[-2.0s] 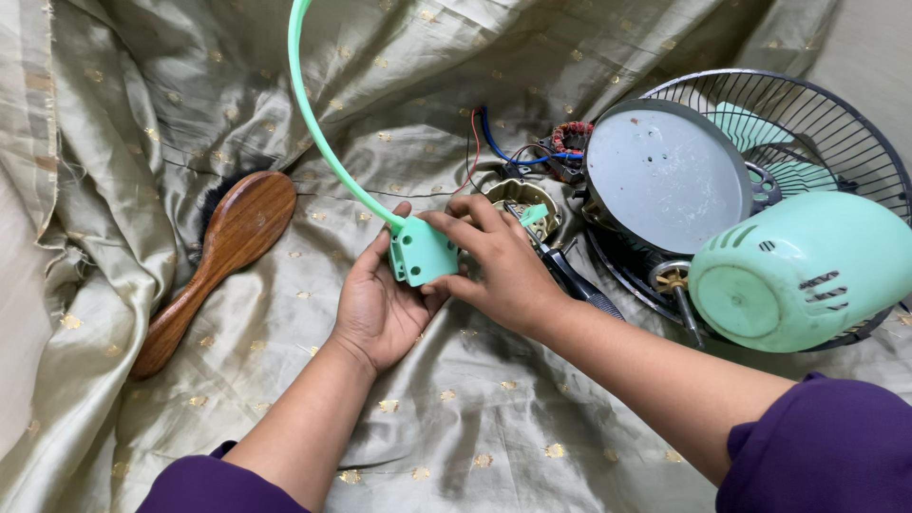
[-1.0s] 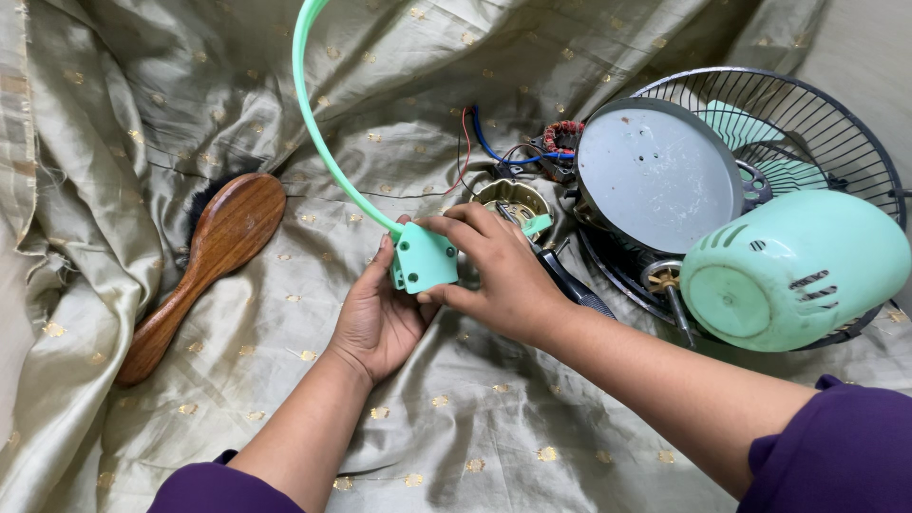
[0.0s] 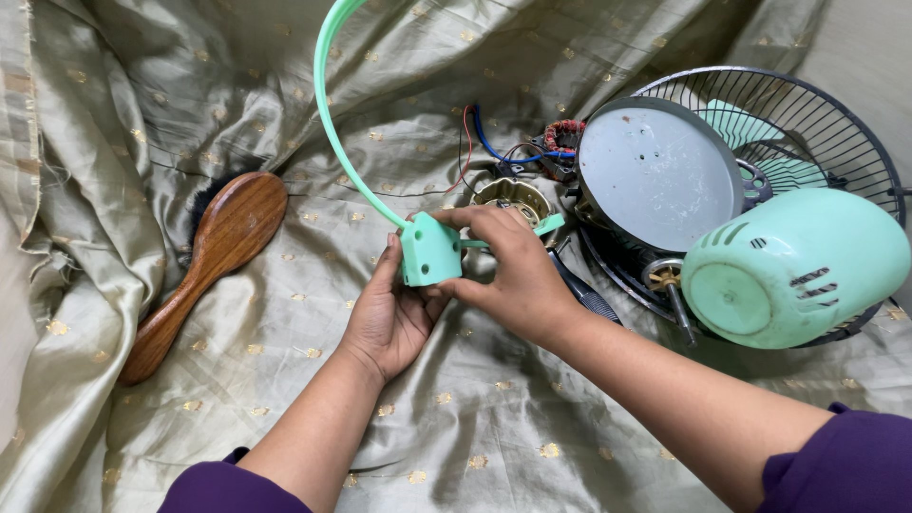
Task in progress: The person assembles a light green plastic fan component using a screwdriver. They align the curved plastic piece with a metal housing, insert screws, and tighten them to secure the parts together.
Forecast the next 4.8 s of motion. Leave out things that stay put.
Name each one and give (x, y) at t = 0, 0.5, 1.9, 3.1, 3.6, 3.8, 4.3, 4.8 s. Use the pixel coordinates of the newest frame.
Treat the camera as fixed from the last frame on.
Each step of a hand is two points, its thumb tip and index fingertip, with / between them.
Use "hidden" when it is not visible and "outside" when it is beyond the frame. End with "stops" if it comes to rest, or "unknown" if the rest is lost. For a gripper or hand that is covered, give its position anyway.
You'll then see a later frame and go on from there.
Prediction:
curved light green plastic fan bracket: (325, 117) (327, 116) (347, 124) (330, 119) (345, 121) stops
small green plastic clamp cover: (432, 249) (440, 240) (436, 285) (462, 346) (455, 352) (449, 347) (469, 284) (451, 255)
left hand: (389, 232)/(430, 231) (389, 237)/(428, 231) (388, 241)/(414, 217) (407, 213)/(418, 220) (419, 219)/(430, 229) stops
right hand: (442, 291)/(445, 220) (442, 280)/(462, 216) (462, 276)/(445, 243) (486, 370)/(451, 321) (485, 355)/(454, 322) (484, 382)/(455, 348) (483, 264)/(481, 276) (455, 287)/(451, 245)

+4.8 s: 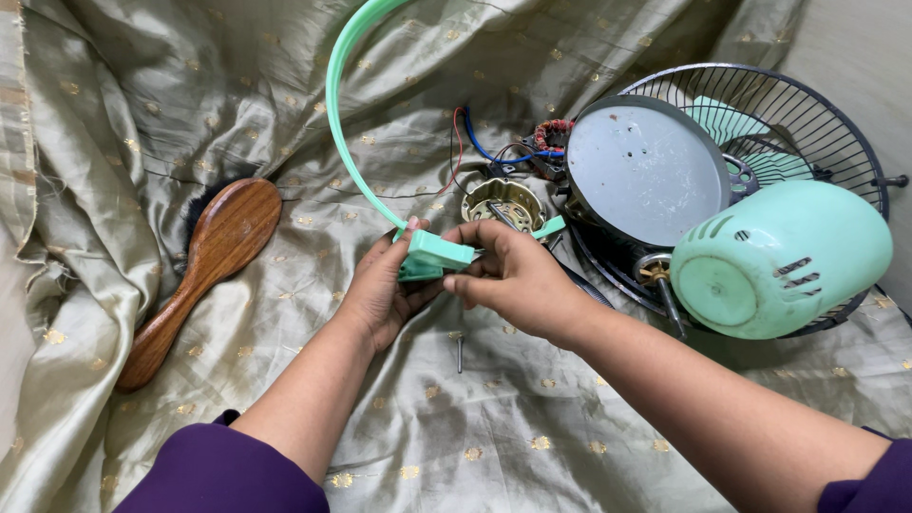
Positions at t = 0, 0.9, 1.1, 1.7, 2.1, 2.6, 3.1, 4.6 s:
curved light green plastic fan bracket: (335, 124) (332, 124) (332, 117) (302, 128) (308, 136) (308, 139) (308, 124) (357, 131)
small green plastic clamp cover: (440, 252) (420, 254) (426, 252) (414, 246) (414, 243) (410, 244) (411, 246) (425, 247)
long metal screw: (460, 353) (460, 353) (460, 353) (460, 353) (462, 341) (464, 327) hidden hidden
left hand: (411, 221)/(427, 227) (374, 214)/(426, 226) (428, 239)/(427, 229) (422, 236)/(410, 218) (422, 232)/(411, 214) (414, 230)/(405, 227) (414, 233)/(402, 225) (424, 248)/(424, 222)
right hand: (445, 284)/(440, 243) (442, 254)/(453, 240) (452, 239)/(451, 231) (458, 351)/(452, 305) (474, 384)/(464, 373) (468, 323)/(468, 316) (442, 259)/(431, 242) (444, 257)/(455, 233)

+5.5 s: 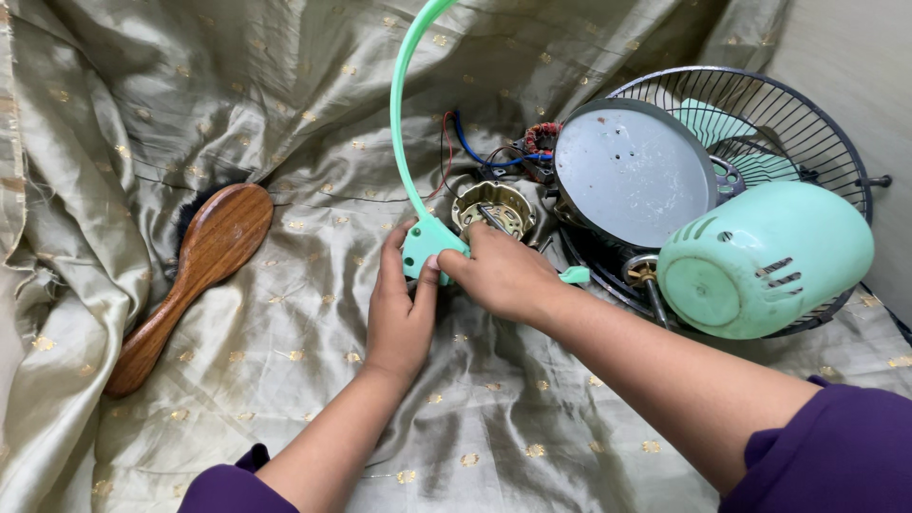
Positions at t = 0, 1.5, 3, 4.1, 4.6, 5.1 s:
curved light green plastic fan bracket: (396, 125) (294, 135) (233, 155) (217, 272) (212, 255) (209, 279)
small green plastic clamp cover: (432, 248) (344, 236) (396, 234) (394, 250) (422, 249) (417, 265)
left hand: (433, 261)/(408, 224) (376, 210)/(395, 221) (400, 233)/(388, 236) (410, 256)/(396, 230) (402, 251)/(403, 223) (377, 241)/(385, 226)
right hand: (440, 257)/(476, 251) (418, 238)/(400, 232) (427, 226)/(419, 229) (422, 266)/(427, 244) (414, 272)/(432, 254) (427, 280)/(440, 251)

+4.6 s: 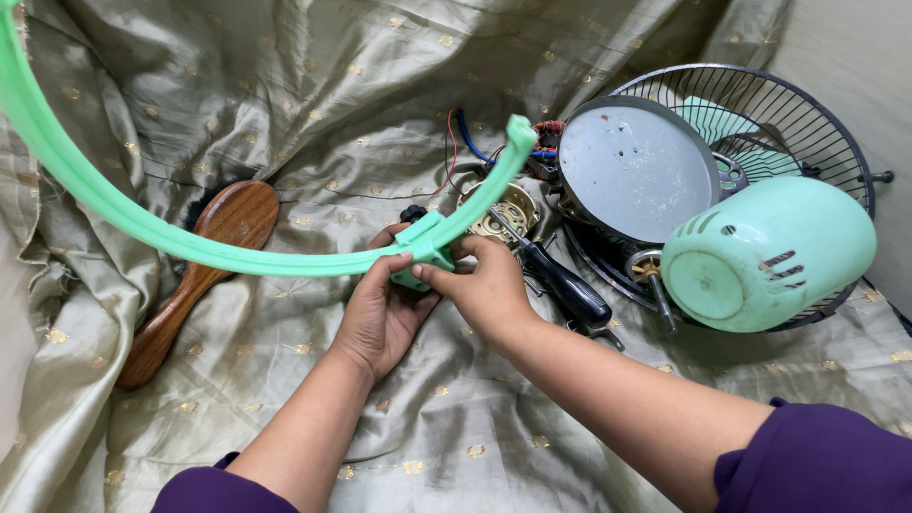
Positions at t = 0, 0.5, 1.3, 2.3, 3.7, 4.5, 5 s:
curved light green plastic fan bracket: (214, 255) (211, 279) (220, 233) (213, 240) (264, 182) (250, 236) (218, 225)
small green plastic clamp cover: (426, 249) (420, 265) (431, 261) (427, 250) (450, 271) (421, 252) (420, 255)
long metal screw: hidden hidden (441, 247) hidden (466, 259) (432, 230) hidden
left hand: (405, 252)/(407, 223) (380, 241)/(388, 226) (373, 226)/(418, 228) (376, 228)/(426, 239) (447, 263)/(426, 242) (417, 237)/(407, 242) (425, 245)/(398, 229)
right hand: (418, 272)/(435, 254) (431, 281)/(443, 252) (431, 264)/(446, 235) (440, 239)/(448, 227) (482, 272)/(485, 251) (556, 244)/(556, 245) (534, 264)/(544, 219)

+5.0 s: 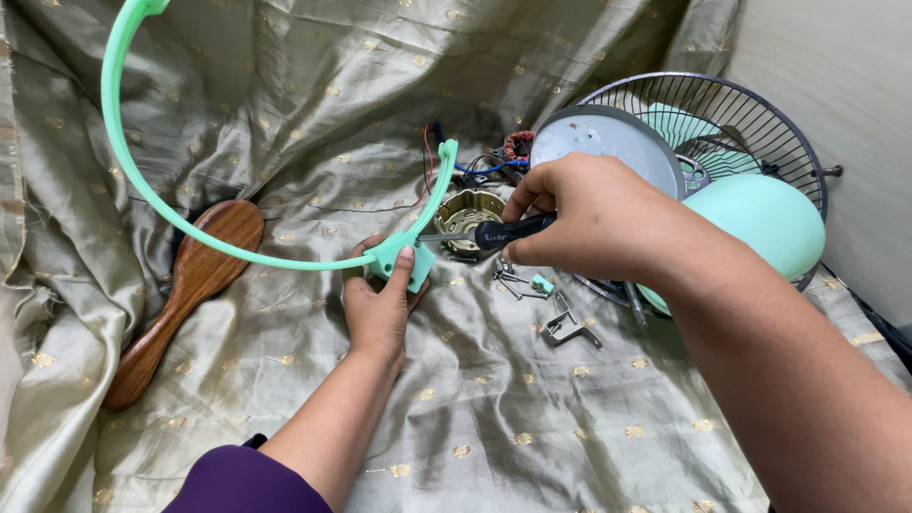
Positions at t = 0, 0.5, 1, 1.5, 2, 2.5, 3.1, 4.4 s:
curved light green plastic fan bracket: (207, 239) (202, 245) (211, 247) (210, 231) (211, 230) (213, 230) (225, 226) (225, 224)
right hand: (506, 260)/(515, 219) (501, 260)/(514, 226) (504, 268)/(514, 233) (499, 237)/(520, 231) (501, 229)/(532, 230) (504, 226)/(545, 218) (501, 233)/(532, 224) (516, 276)/(493, 222)

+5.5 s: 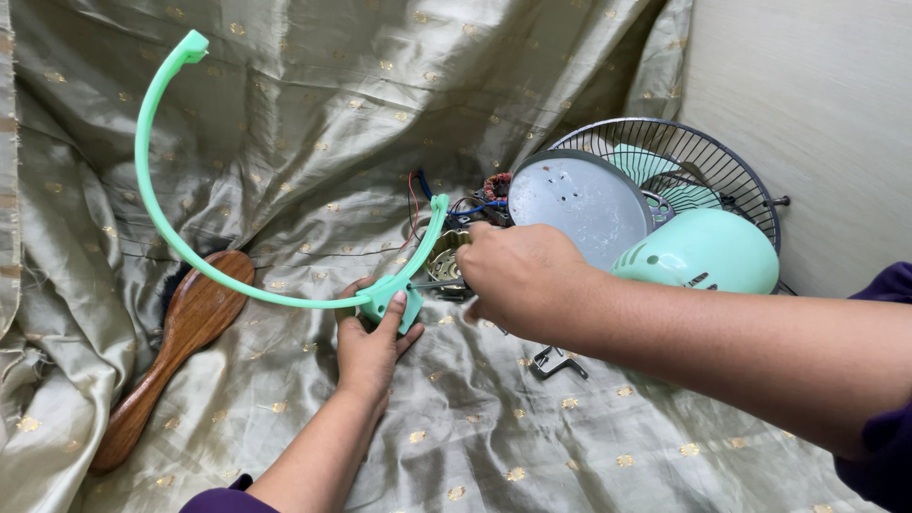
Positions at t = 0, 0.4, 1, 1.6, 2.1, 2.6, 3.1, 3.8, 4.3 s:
right hand: (478, 315)/(485, 278) (508, 283)/(503, 285) (500, 276)/(489, 270) (499, 275)/(481, 263) (504, 282)/(476, 254) (481, 316)/(466, 265) (504, 291)/(501, 288) (501, 292)/(495, 289) (492, 280)/(474, 262)

